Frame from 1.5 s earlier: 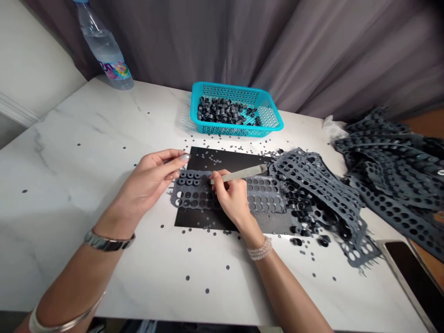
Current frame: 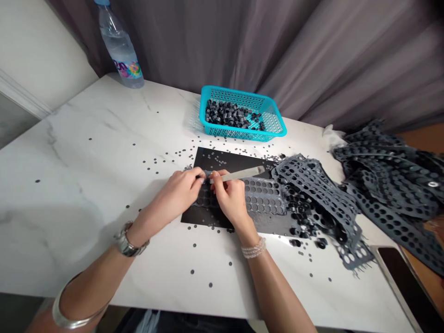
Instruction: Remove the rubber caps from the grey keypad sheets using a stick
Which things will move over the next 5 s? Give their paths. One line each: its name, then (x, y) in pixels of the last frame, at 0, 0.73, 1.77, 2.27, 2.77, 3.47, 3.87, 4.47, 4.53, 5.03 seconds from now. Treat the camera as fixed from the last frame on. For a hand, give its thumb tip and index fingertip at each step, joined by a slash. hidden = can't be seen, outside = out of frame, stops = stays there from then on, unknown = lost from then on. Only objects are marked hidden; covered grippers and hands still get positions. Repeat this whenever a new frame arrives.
white stick tool: (239, 174) (237, 172) (287, 174) (261, 168) (235, 166) (250, 166) (250, 168) (248, 163) (238, 160) (230, 164)
small black rubber caps: hidden hidden hidden hidden (198, 174) (192, 153) (193, 153) (193, 164) (193, 165) (193, 172)
left hand: (201, 180)/(207, 179) (198, 166)/(196, 166) (203, 157)/(200, 162) (207, 168)/(209, 164) (204, 177)/(208, 173) (191, 154)/(188, 155) (190, 153)/(189, 154) (196, 160)/(205, 158) (192, 163)/(201, 162) (195, 175)/(198, 171)
right hand: (215, 172)/(210, 182) (214, 172)/(209, 181) (263, 158)/(251, 163) (240, 159)/(232, 166) (214, 165)/(209, 175) (229, 159)/(219, 168) (228, 160)/(220, 169) (227, 158)/(219, 166) (216, 159)/(211, 168) (207, 163)/(203, 173)

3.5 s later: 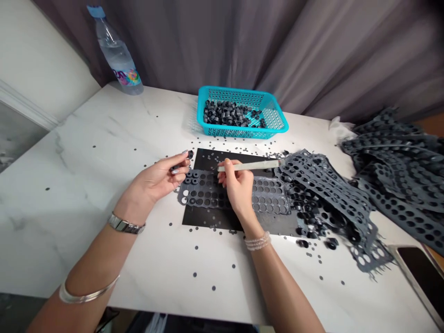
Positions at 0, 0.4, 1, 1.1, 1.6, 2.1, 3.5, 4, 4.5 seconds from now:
white stick tool: (249, 166) (250, 168) (247, 163) (236, 160) (229, 164) (222, 166) (292, 183) (255, 185) (248, 219)
grey perforated keypad sheet: (234, 192) (234, 192) (234, 192) (234, 192) (235, 194) (235, 194) (222, 191) (217, 186) (225, 187)
small black rubber caps: (189, 155) (191, 155) (192, 166) (192, 167) (193, 174) hidden hidden hidden hidden
left hand: (189, 156)/(186, 157) (188, 156)/(187, 157) (194, 162)/(203, 160) (190, 165)/(200, 164) (195, 177)/(198, 173) (196, 172)/(199, 178) (192, 168)/(187, 168) unknown
right hand: (227, 159)/(219, 169) (226, 161)/(219, 170) (224, 158)/(218, 167) (214, 160)/(210, 170) (205, 164)/(202, 175) (203, 167)/(201, 176) (287, 172)/(294, 164) (258, 178)/(259, 173) (247, 209)/(247, 193)

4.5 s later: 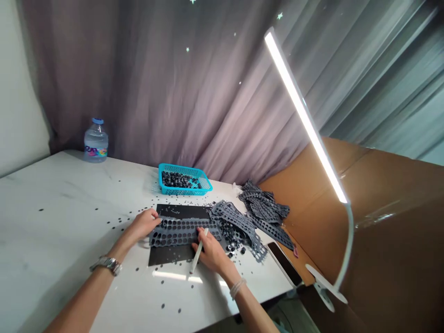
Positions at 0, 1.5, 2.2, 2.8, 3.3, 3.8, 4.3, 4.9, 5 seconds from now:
white stick tool: (198, 252) (205, 221) (194, 218) (190, 217) (203, 216) (204, 217) (188, 229) (188, 231) (196, 231)
grey perforated keypad sheet: (180, 231) (194, 230) (199, 227) (199, 225) (200, 221) stops
right hand: (197, 244)/(196, 231) (192, 215)/(190, 216) (182, 217)/(176, 227) (179, 219)/(175, 228) (193, 212)/(187, 219) (194, 212)/(188, 219) (181, 218)/(180, 212) (181, 219)/(181, 216) (194, 219)/(194, 217)

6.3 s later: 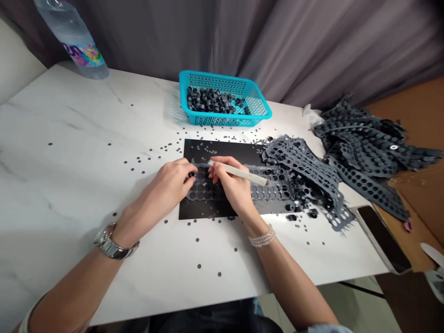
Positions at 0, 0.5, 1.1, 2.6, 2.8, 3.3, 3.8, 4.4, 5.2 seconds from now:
white stick tool: (237, 173) (231, 163) (221, 163) (231, 155) (227, 156) (221, 153) (226, 153) (252, 189) (353, 179)
grey perforated keypad sheet: (238, 183) (237, 183) (238, 183) (240, 183) (239, 182) (240, 182) (238, 183) (228, 181) (328, 147)
left hand: (192, 175)/(199, 175) (192, 175)/(198, 177) (192, 170)/(195, 176) (193, 168)/(197, 163) (193, 168)/(197, 164) (192, 167)/(196, 170) (192, 161)/(191, 160) (176, 157)/(178, 151) (305, 141)/(300, 129)
right hand: (215, 162)/(213, 161) (206, 162)/(203, 174) (201, 164)/(201, 177) (208, 154)/(202, 163) (206, 158)/(200, 168) (203, 159)/(199, 168) (204, 157)/(199, 166) (243, 178)/(250, 180) (375, 168)/(355, 163)

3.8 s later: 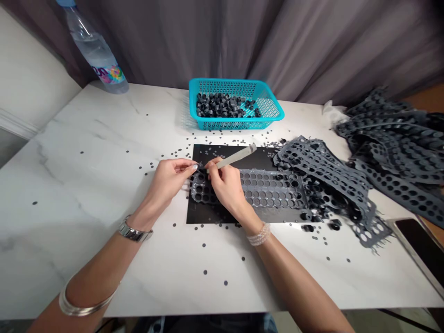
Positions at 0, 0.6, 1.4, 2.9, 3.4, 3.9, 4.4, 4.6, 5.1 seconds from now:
white stick tool: (233, 158) (261, 195) (384, 188) (357, 268) (303, 279) (336, 281) (348, 180) (352, 151) (359, 184)
grey perforated keypad sheet: (246, 189) (235, 186) (340, 148) (331, 178) (331, 178) (331, 178) (326, 157) (324, 149) (330, 162)
left hand: (200, 166)/(199, 164) (185, 162)/(188, 156) (321, 144)/(316, 130) (302, 191)/(306, 185) (267, 231)/(252, 203) (272, 235)/(280, 208) (250, 268)/(236, 235) (248, 269)/(235, 236) (270, 266)/(255, 230)
right hand: (211, 162)/(207, 171) (252, 183)/(259, 186) (414, 175)/(386, 169) (363, 252)/(356, 251) (304, 259)/(299, 233) (336, 258)/(341, 232) unknown

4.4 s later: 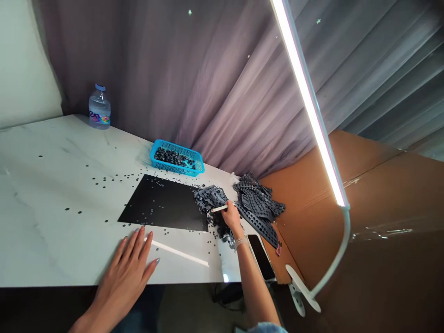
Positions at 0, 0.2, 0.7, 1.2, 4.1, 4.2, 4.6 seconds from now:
white stick tool: (228, 210) (232, 196) (232, 212) (219, 258) hidden hidden (239, 181)
grey keypad sheet full of caps: hidden hidden hidden hidden hidden (269, 180) (181, 177)
left hand: (156, 259)/(154, 231) (155, 260)/(153, 231) (172, 260)/(169, 232) (189, 227)/(190, 206) (189, 189)/(190, 186) (187, 193)/(189, 191) (154, 191)/(156, 196)

